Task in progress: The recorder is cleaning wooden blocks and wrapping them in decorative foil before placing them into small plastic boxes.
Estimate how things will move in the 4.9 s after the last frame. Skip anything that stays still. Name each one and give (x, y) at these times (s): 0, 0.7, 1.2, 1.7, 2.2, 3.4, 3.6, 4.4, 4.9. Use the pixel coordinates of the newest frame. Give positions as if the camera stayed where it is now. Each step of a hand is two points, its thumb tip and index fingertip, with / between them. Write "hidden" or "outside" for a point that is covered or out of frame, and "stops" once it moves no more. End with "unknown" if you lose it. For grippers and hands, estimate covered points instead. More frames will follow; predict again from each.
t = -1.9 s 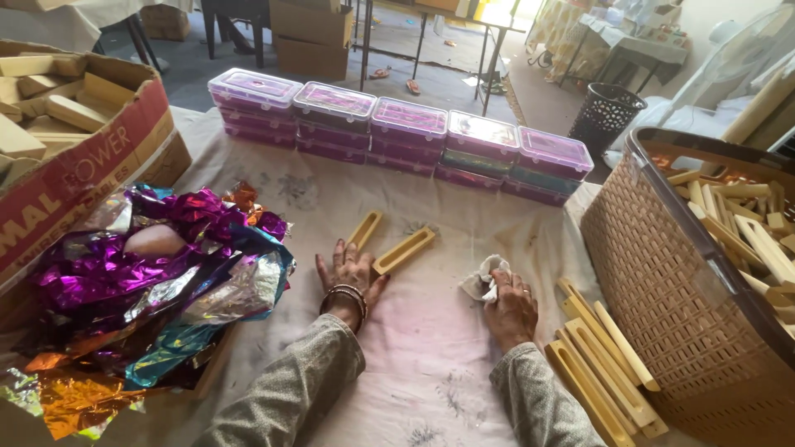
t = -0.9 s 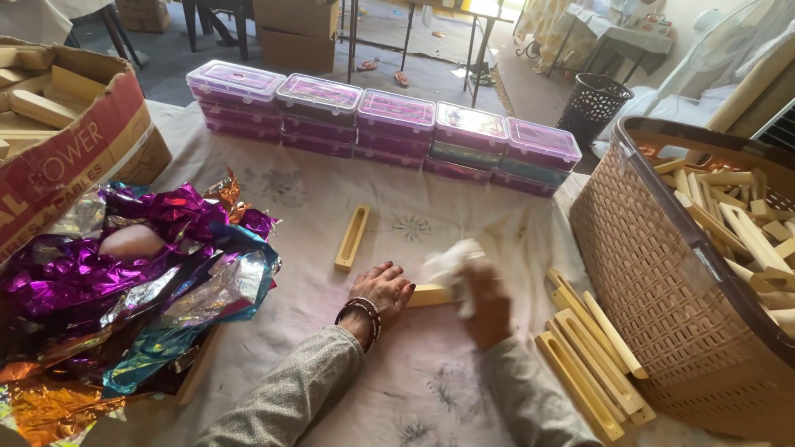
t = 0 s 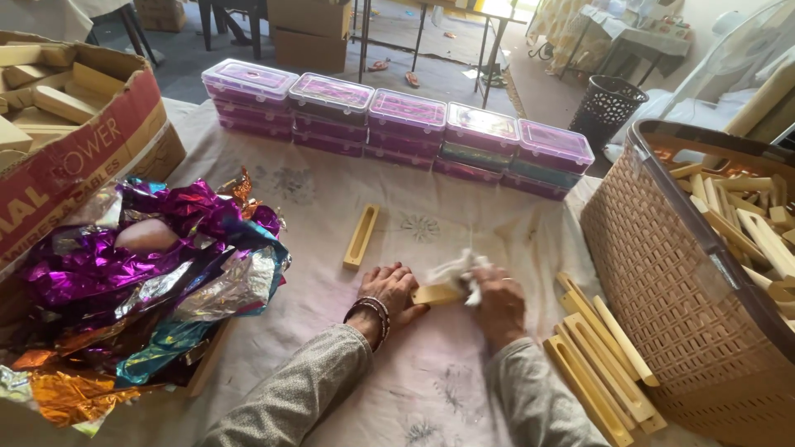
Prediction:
white cleaning cloth: (457, 273) (552, 279) (460, 272) (430, 275) (523, 265) (570, 281) stops
grooved wooden block: (435, 294) (403, 242) (394, 245) (394, 245) (401, 246) (429, 285) (429, 280) (429, 287) (428, 294)
grooved wooden block: (361, 235) (361, 235) (361, 235) (361, 235) (365, 228) (428, 278) (426, 274) (427, 281) (426, 288)
grooved wooden block: hidden hidden (432, 298) (415, 298) (531, 279) stops
left hand: (426, 310)/(413, 283) (387, 267)/(380, 234) (431, 312)/(424, 273) (422, 312)/(410, 280) (381, 268)/(374, 235) (384, 288)/(411, 271) (383, 291)/(411, 255) (411, 283)/(405, 272) (405, 301)/(417, 255)
right hand: (472, 292)/(474, 274) (549, 283)/(562, 276) (461, 281)/(461, 265) (446, 297)/(437, 275) (512, 278)/(536, 253) (451, 294)/(460, 268) (458, 292)/(460, 271) (452, 300)/(451, 275) (446, 307)/(452, 269)

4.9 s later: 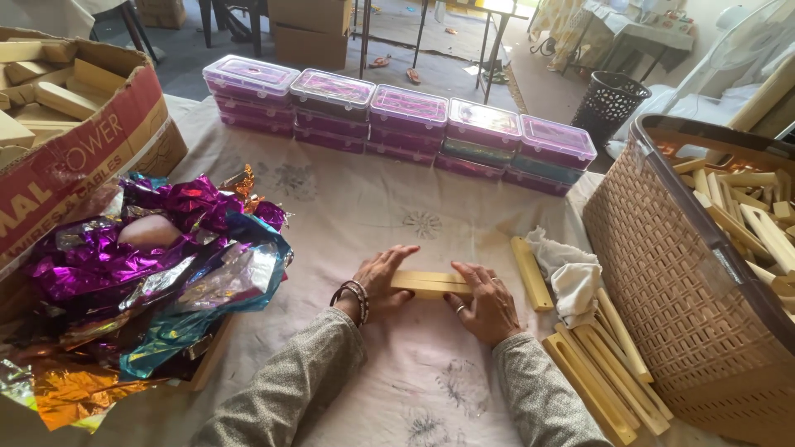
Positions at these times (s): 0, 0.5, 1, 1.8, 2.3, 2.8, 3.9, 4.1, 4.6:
grooved wooden block: (430, 287) (433, 281) (432, 282) (451, 289) (454, 287) (445, 287) (425, 290) (425, 289) (414, 296)
grooved wooden block: (430, 277) (434, 272) (433, 272) (453, 278) (456, 277) (447, 278) (429, 279) stops
left hand: (406, 294)/(419, 248) (418, 292)/(421, 262) (416, 293)/(419, 262) (448, 305)/(437, 297) (444, 299)/(445, 275) (411, 296)/(412, 268) (213, 276)/(211, 235) (190, 259)/(197, 249) (231, 284)/(193, 223)
right hand: (448, 299)/(454, 262) (450, 295)/(450, 264) (447, 298)/(448, 263) (409, 325)/(409, 311) (420, 327)/(417, 296) (412, 323)/(411, 298) (414, 324)/(413, 305) (415, 324)/(413, 305) (334, 290)/(333, 271)

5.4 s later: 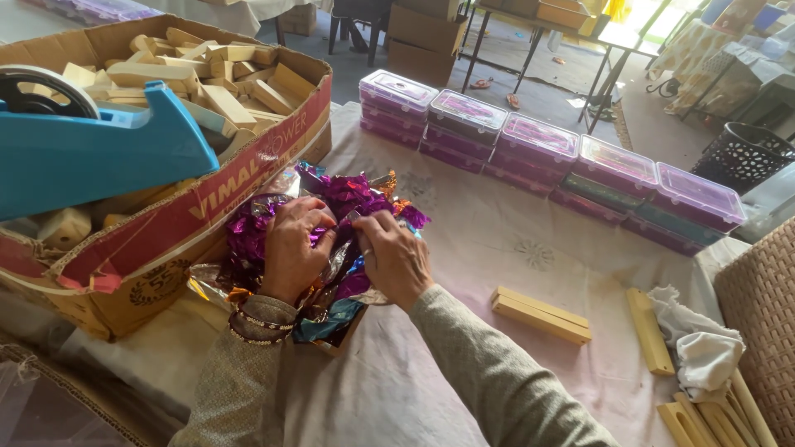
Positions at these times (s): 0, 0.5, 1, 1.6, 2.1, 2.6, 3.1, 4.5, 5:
grooved wooden block: (539, 320) (539, 320) (539, 320) (539, 320) (539, 320) (539, 320) (583, 288) (593, 283) (580, 292)
grooved wooden block: (543, 308) (543, 308) (543, 308) (543, 308) (543, 308) (543, 308) (584, 283) (593, 279) (582, 287)
magenta and silver foil sheet: (348, 226) (349, 228) (392, 232) (520, 264) (539, 264) (507, 257) (503, 256) (529, 282) (542, 311)
left hand: (332, 232)/(329, 224) (339, 252)/(331, 223) (348, 251)/(326, 219) (338, 232)/(325, 199) (541, 333)/(561, 291) (500, 277)/(501, 273) (499, 288)/(511, 289) (518, 336)/(529, 322) (531, 351)/(532, 342)
right hand: (357, 241)/(357, 230) (367, 244)/(353, 231) (431, 278)/(424, 270) (542, 318)/(544, 311) (545, 316)/(549, 309) (544, 311)/(576, 283) (567, 308)/(588, 300) (575, 305)/(599, 299) (566, 311)/(593, 303)

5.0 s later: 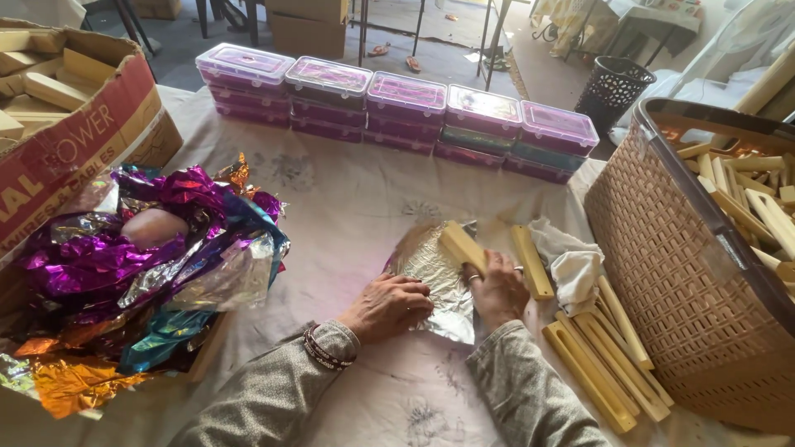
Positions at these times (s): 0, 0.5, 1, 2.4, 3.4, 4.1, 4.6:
grooved wooden block: (461, 250) (427, 260) (449, 249) (425, 290) hidden hidden hidden
grooved wooden block: (468, 243) (431, 251) (456, 243) (426, 275) hidden hidden hidden
magenta and silver foil sheet: (432, 276) (440, 262) (435, 276) (414, 239) (417, 251) stops
left hand: (427, 318)/(428, 308) (425, 313)/(391, 232) (428, 312)/(422, 289) (405, 289)/(414, 260) (396, 265)/(396, 262) (407, 281)/(403, 265) (394, 283)/(404, 260)
right hand: (463, 269)/(488, 255) (445, 276)/(459, 252) (460, 271)/(473, 251) (449, 266)/(441, 244) (444, 278)/(441, 269) (456, 266)/(450, 262) (456, 273)/(457, 259)

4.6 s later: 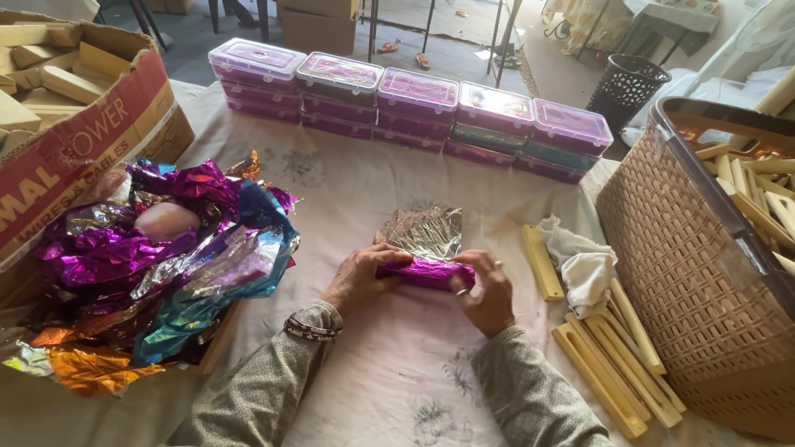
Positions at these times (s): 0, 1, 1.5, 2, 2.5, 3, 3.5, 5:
magenta and silver foil sheet: (424, 252) (424, 254) (421, 261) (424, 263) (420, 270) stops
left hand: (401, 279)/(411, 256) (401, 270)/(399, 253) (396, 264)/(395, 256) (399, 270)/(401, 257) (394, 265)/(396, 257) (396, 281)/(400, 259) (393, 263)/(394, 258) (395, 273)/(399, 259)
right hand: (462, 270)/(464, 256) (454, 270)/(452, 259) (451, 272)/(446, 265) (455, 271)/(451, 261) (453, 271)/(451, 266) (446, 282)/(448, 264) (448, 271)/(446, 267) (446, 282)/(448, 268)

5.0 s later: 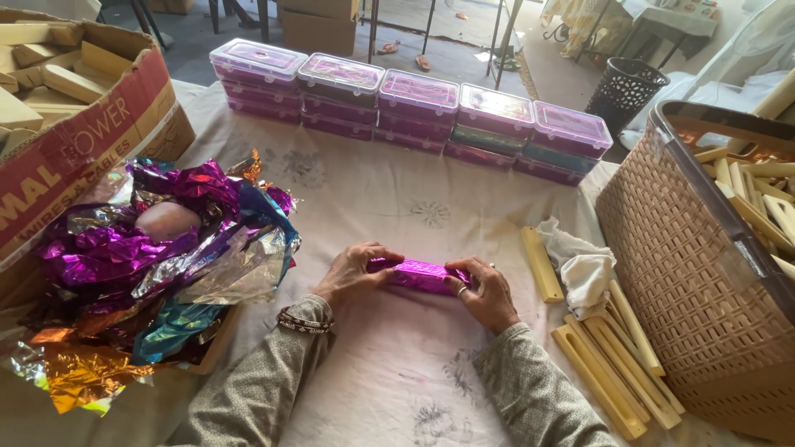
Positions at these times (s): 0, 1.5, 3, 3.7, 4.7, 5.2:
white cleaning cloth: (581, 268) (581, 268) (581, 268) (559, 233) (526, 304) (573, 307)
magenta and silver foil sheet: (420, 276) (419, 267) (586, 210) (589, 220) stops
left hand: (396, 273)/(400, 260) (392, 258)/(393, 247) (394, 269)/(396, 242) (393, 270)/(395, 252) (390, 266)/(392, 253) (386, 269)/(388, 255)
right hand: (447, 283)/(449, 268) (442, 289)/(447, 257) (593, 230)/(607, 238) (556, 244)/(574, 234) (529, 294)/(533, 300) (595, 273)/(591, 286)

